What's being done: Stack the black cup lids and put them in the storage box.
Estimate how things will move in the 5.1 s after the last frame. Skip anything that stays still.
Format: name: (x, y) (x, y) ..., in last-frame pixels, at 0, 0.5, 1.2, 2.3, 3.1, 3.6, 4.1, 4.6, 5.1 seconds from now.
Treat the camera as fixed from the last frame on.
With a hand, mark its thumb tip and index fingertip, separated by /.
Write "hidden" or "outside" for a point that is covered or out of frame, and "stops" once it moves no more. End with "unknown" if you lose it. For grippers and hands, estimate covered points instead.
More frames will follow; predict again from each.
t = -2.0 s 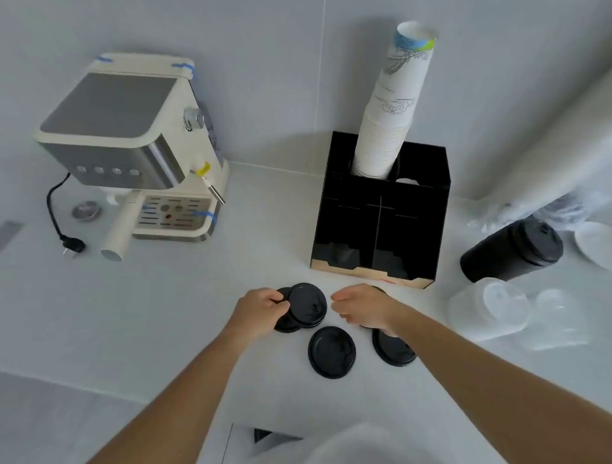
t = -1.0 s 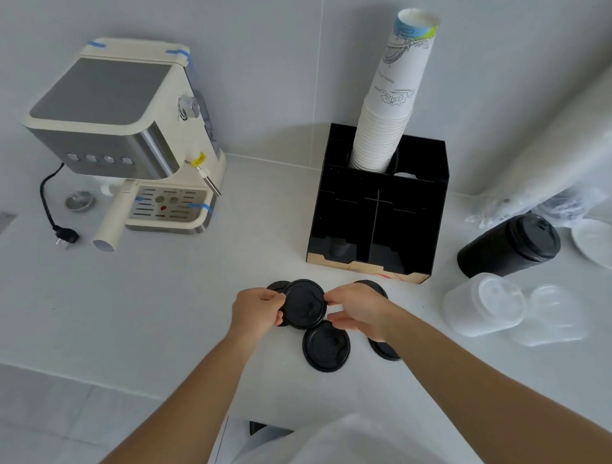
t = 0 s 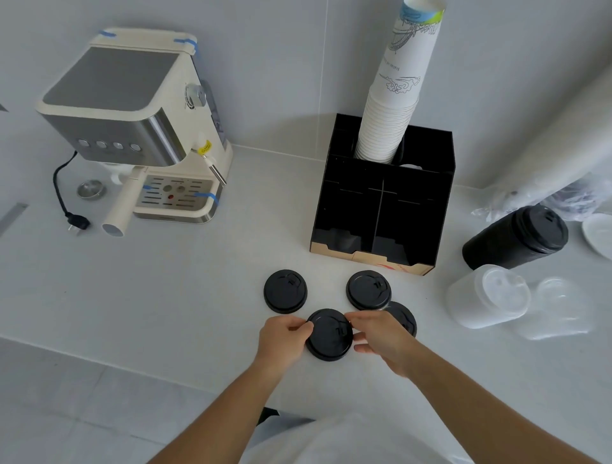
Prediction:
black cup lid: (329, 333) (329, 332) (328, 334) (282, 291) (281, 289) (297, 300) (340, 304) (374, 285) (370, 287)
left hand: (310, 323)/(315, 328) (309, 325)/(311, 339) (312, 333)/(313, 336) (269, 297)/(265, 290) (267, 294)/(266, 289) (281, 306)/(283, 298) (322, 303)/(316, 294) (354, 285)/(361, 283) (357, 284)/(360, 280)
right hand: (356, 324)/(342, 321) (354, 319)/(345, 309) (352, 336)/(346, 335) (301, 288)/(299, 277) (299, 284)/(294, 285) (313, 297)/(316, 286) (362, 298)/(358, 291) (391, 281)/(387, 277) (392, 279)/(384, 278)

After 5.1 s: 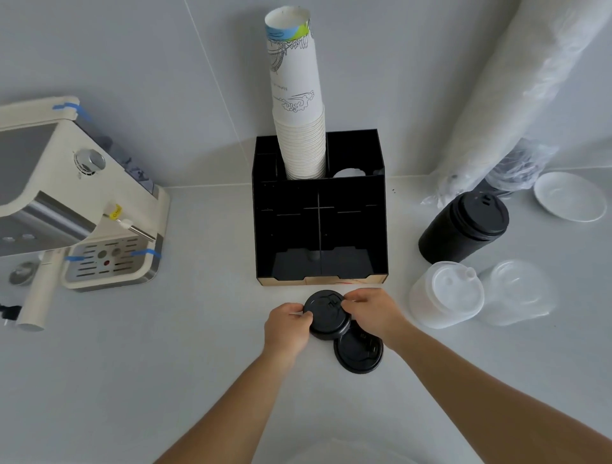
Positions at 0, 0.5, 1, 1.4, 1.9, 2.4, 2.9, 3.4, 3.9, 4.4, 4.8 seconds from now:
black cup lid: (326, 313) (333, 312) (357, 338) (357, 343) (357, 345) (356, 342) (340, 320) (312, 303) (292, 264) (286, 251) (287, 246)
left hand: (311, 314)/(312, 310) (315, 309)/(310, 301) (345, 329)/(341, 318) (345, 334)/(344, 323) (346, 335)/(341, 328) (342, 340)/(344, 342) (321, 324)/(316, 317) (285, 307)/(290, 297) (270, 280)/(262, 268) (269, 259)/(275, 258) (262, 233)/(273, 248)
right hand: (347, 299)/(341, 297) (352, 312)/(357, 304) (380, 350)/(377, 344) (378, 357)/(378, 350) (378, 354)/(378, 344) (371, 352)/(371, 336) (358, 326)/(358, 306) (324, 292)/(318, 274) (310, 257)/(305, 246) (297, 234)/(295, 232) (300, 211)/(301, 234)

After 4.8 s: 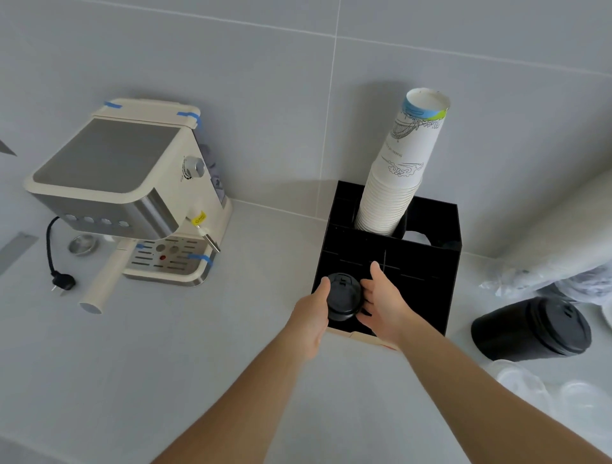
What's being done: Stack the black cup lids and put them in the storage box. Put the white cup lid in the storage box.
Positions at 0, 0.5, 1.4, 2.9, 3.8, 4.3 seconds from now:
left hand: (329, 278)/(330, 293) (323, 269)/(327, 285) (320, 269)/(326, 290) (474, 366)/(477, 372) (519, 386)/(527, 386) (509, 387)/(504, 385)
right hand: (370, 265)/(358, 285) (368, 264)/(358, 285) (380, 266)/(371, 284) outside (535, 419)/(512, 407) (537, 421)/(514, 402)

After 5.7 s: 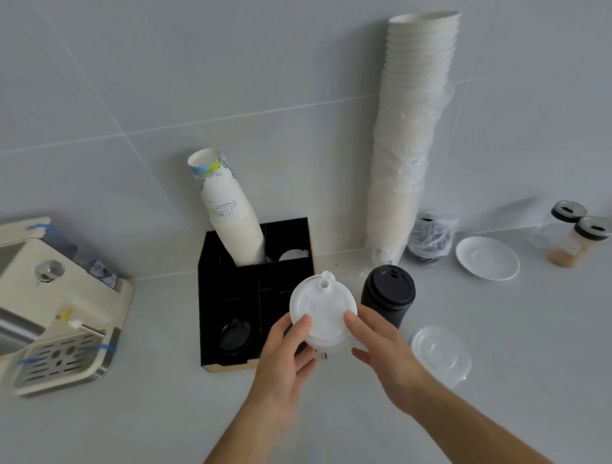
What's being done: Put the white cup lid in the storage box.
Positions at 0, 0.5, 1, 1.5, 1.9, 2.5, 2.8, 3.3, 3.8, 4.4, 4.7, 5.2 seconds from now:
stack of white cup lids: (323, 311) (293, 247) (278, 197) (279, 211) (282, 219) (287, 226) (287, 236) stops
left hand: (313, 320)/(311, 308) (280, 255)/(274, 242) (262, 201)/(266, 208) (271, 203)/(271, 213) (268, 212)/(272, 219) (270, 218)/(276, 225) (278, 233)/(281, 238) (279, 243)/(282, 250) (259, 247)/(265, 245) (267, 297)/(285, 291) (316, 310)/(333, 307) (373, 332)/(380, 334)
right hand: (346, 315)/(334, 303) (308, 234)/(302, 219) (288, 181)/(290, 174) (287, 190)/(288, 177) (287, 203)/(286, 192) (291, 211)/(293, 202) (293, 229)/(295, 211) (295, 238)/(296, 223) (307, 221)/(303, 224) (422, 249)/(397, 256) (489, 284)/(460, 289) (498, 329)/(485, 331)

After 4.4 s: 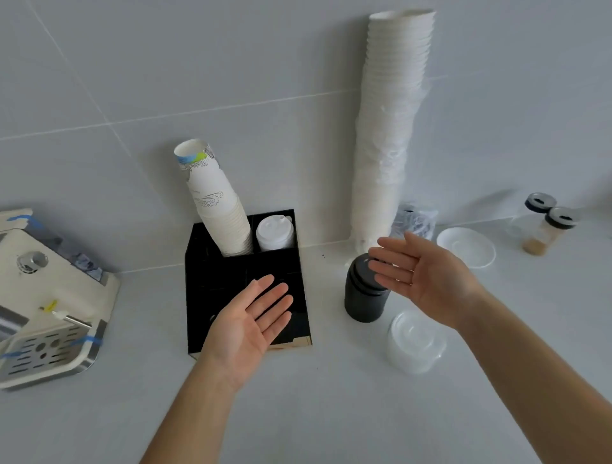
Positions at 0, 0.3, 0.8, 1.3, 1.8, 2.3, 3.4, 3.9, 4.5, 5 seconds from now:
stack of translucent lids: (416, 341) (416, 341) (416, 341) (413, 347) (414, 350) (410, 345) (332, 344) (278, 315) (277, 307) (280, 308)
left hand: (256, 284)/(273, 278) (304, 296)/(320, 294) (359, 319)/(366, 322) (407, 339)/(395, 341) (408, 342)/(404, 350) (400, 338)/(409, 337) (306, 349)/(310, 332) (252, 329)/(254, 322) (256, 314)/(263, 311) (264, 317)/(272, 310)
right hand: (404, 238)/(381, 245) (466, 271)/(440, 277) (476, 316)/(464, 319) (428, 332)/(426, 329) (429, 335)/(426, 334) (428, 328)/(420, 331) (341, 332)/(342, 327) (280, 305)/(277, 299) (276, 293)/(281, 291) (279, 295)/(290, 287)

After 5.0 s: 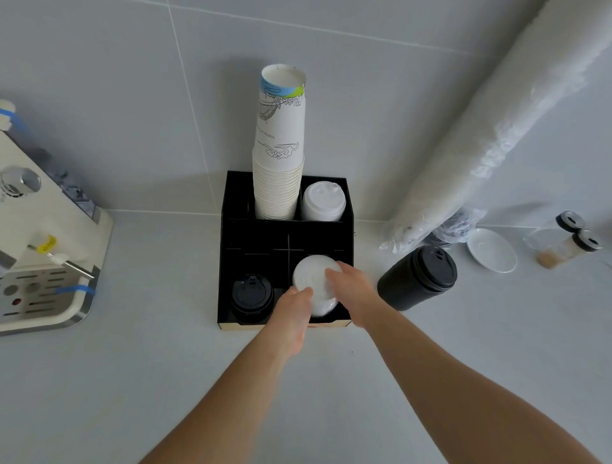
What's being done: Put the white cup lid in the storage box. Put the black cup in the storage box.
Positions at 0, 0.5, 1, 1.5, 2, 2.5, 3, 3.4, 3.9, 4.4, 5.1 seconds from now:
black lidded cup: (417, 277) (417, 277) (417, 277) (417, 277) (417, 277) (420, 277) (411, 275) (413, 273) (414, 274) (414, 278) (437, 277)
left hand: (311, 294)/(314, 287) (312, 293)/(307, 292) (317, 294)/(314, 291) (299, 292)/(301, 294) (359, 274)/(369, 281) (443, 257)/(407, 256) (419, 264)/(419, 256) (415, 254)/(434, 250) (417, 254)/(423, 259) (399, 254)/(392, 276) (415, 266)/(421, 276)
right hand: (329, 273)/(332, 263) (344, 289)/(342, 295) (350, 289)/(355, 301) (396, 282)/(387, 270) (510, 280)/(494, 272) (447, 266)/(443, 258) (431, 263)/(426, 259) (432, 257)/(430, 243) (432, 257)/(429, 248) (443, 259)/(433, 254) (482, 261)/(457, 254)

